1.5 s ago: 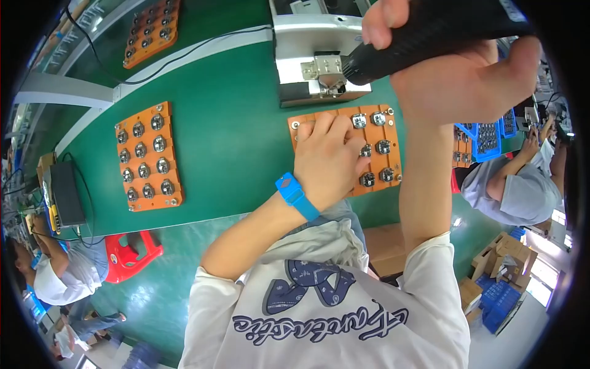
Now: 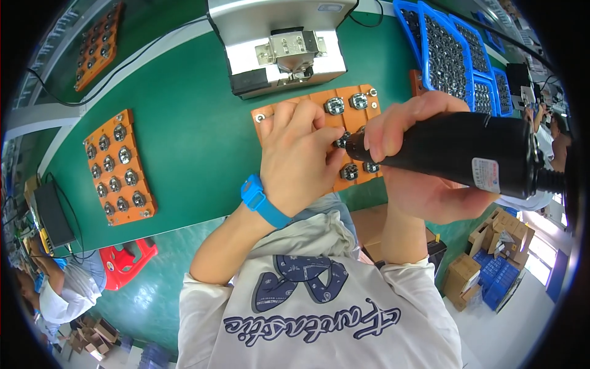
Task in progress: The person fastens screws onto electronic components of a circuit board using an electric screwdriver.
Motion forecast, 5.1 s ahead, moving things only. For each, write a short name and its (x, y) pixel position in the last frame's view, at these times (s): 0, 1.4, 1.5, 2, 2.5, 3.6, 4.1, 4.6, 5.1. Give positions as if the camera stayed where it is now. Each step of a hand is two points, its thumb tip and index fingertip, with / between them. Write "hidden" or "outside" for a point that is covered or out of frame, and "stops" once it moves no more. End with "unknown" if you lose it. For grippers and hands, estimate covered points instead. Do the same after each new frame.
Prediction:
black electric screwdriver: (447, 149) (483, 146) (473, 143) (467, 142) (474, 148) (456, 212) (429, 234) (369, 228) (361, 226)
left hand: (333, 156)/(337, 140) (347, 156)/(353, 132) (349, 153)/(354, 133) (352, 149)/(354, 131) (350, 148)/(351, 135) (241, 194)/(223, 167) (278, 206)/(278, 177) (299, 203)/(302, 180) (299, 204)/(301, 184)
right hand: (510, 201)/(426, 94) (539, 183)/(479, 78) (526, 183)/(462, 84) (520, 186)/(458, 87) (522, 208)/(468, 101) (496, 265)/(496, 198) (465, 300)/(477, 232) (405, 320)/(392, 215) (391, 323)/(376, 220)

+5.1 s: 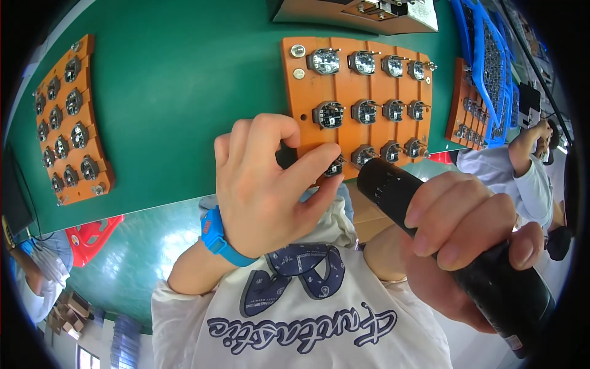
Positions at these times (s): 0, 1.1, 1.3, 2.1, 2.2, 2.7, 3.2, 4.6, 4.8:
black electric screwdriver: (461, 245) hidden (534, 174) (492, 221) (495, 219) hidden (544, 170) (503, 203) (503, 203)
left hand: (316, 181)/(330, 156) (320, 181)/(330, 155) (327, 187)/(333, 150) (342, 175)/(355, 152) (342, 173)/(355, 151) (346, 176)/(358, 151) (350, 183)/(360, 150) (366, 166)/(379, 147) (368, 166)/(381, 147)

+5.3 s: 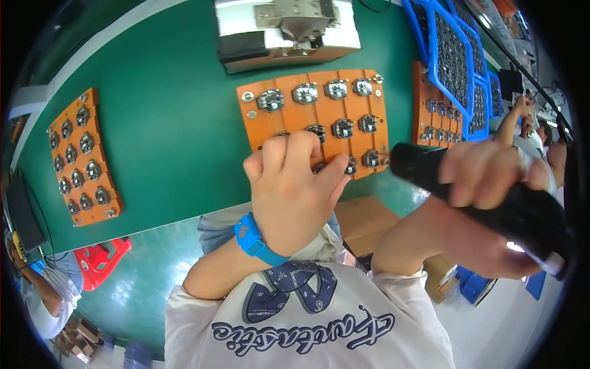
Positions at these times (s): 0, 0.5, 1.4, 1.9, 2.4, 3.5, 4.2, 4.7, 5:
black electric screwdriver: (484, 196) (433, 4) (475, 184) (474, 186) (505, 120) (395, 259) (384, 261) (389, 269) (468, 26)
left hand: (334, 179)/(339, 162) (339, 181)/(345, 163) (361, 173)/(361, 163) (360, 173)/(367, 154) (359, 181)/(368, 154) (282, 195)/(288, 173) (281, 195)/(287, 177) (277, 196)/(286, 176) (282, 198)/(286, 179)

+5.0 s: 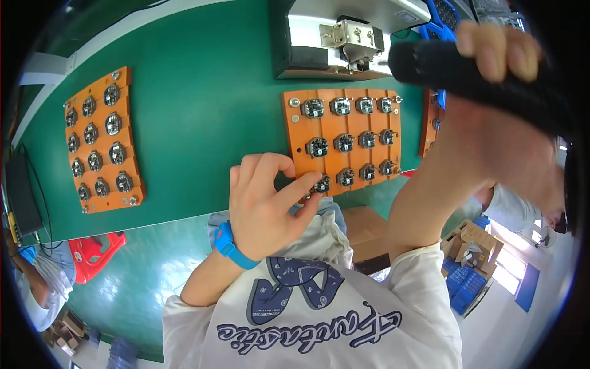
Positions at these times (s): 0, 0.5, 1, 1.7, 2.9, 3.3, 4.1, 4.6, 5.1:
black electric screwdriver: (481, 79) (475, 175) (441, 227) (441, 226) (470, 41) (497, 158) (462, 214) (460, 220) (504, 85)
left hand: (307, 197)/(314, 180) (308, 201)/(314, 176) (329, 190)/(341, 171) (329, 191)/(340, 174) (327, 188)/(336, 171) (328, 192)/(336, 173) (349, 185)/(358, 167) (352, 185)/(366, 169) (359, 181)/(358, 171)

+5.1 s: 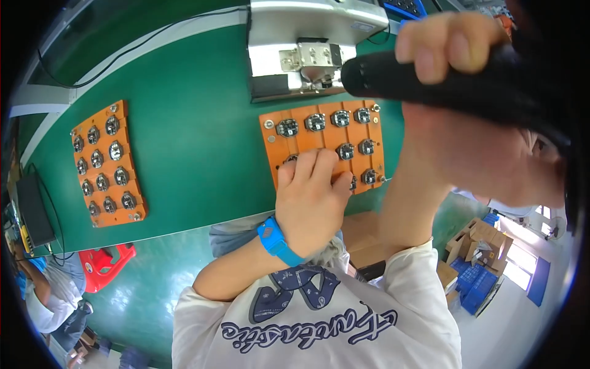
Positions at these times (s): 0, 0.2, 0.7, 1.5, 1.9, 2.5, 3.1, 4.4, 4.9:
black electric screwdriver: (456, 83) (424, 34) (494, 184) (460, 209) (459, 213) (458, 214) (455, 214) (431, 226) (419, 215)
orange fixture board with components: (325, 153) (325, 153) (325, 153) (325, 153) (325, 153) (325, 153) (325, 153) (325, 160) (257, 247)
left hand: (343, 191)/(341, 182) (345, 194)/(349, 176) (343, 196)/(349, 177) (352, 195)/(366, 168) (353, 194)/(365, 168) (352, 193)/(368, 171) (356, 189)/(366, 171) (266, 195)/(284, 196) (207, 265)/(217, 258)

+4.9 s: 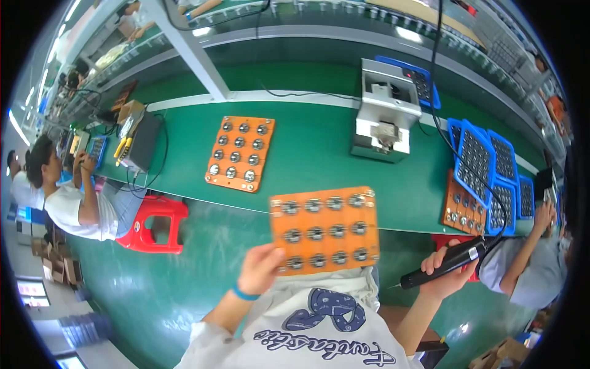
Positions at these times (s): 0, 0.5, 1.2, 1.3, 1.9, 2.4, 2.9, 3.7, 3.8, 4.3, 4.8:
black electric screwdriver: (444, 263) (442, 236) (436, 229) (435, 231) (420, 236) (420, 236) (460, 217) (435, 120) (423, 111) (410, 111) (399, 137)
orange fixture board with components: (325, 231) (241, 90) (272, 49) (264, 60) stops
orange fixture board with components: (240, 152) (240, 152) (240, 152) (240, 152) (228, 169) (259, 189) (360, 193) (380, 197) stops
left hand: (275, 247)/(283, 249) (221, 116)/(232, 114) (256, 62)/(261, 63) (248, 67)/(254, 72) (207, 139)/(208, 142) (217, 168)/(220, 181) (311, 204)/(318, 213) (333, 201)/(335, 194) (336, 192)/(338, 186) (346, 185)/(346, 174) (361, 180)/(361, 168)
right hand: (477, 259)/(453, 241) (477, 230)/(449, 210) (468, 221)/(441, 205) (467, 224)/(440, 207) (455, 226)/(425, 210) (454, 228)/(425, 211) (494, 213)/(466, 187) (510, 136)/(434, 69) (495, 125)/(414, 65) (480, 119)/(405, 66) (454, 148)/(398, 95)

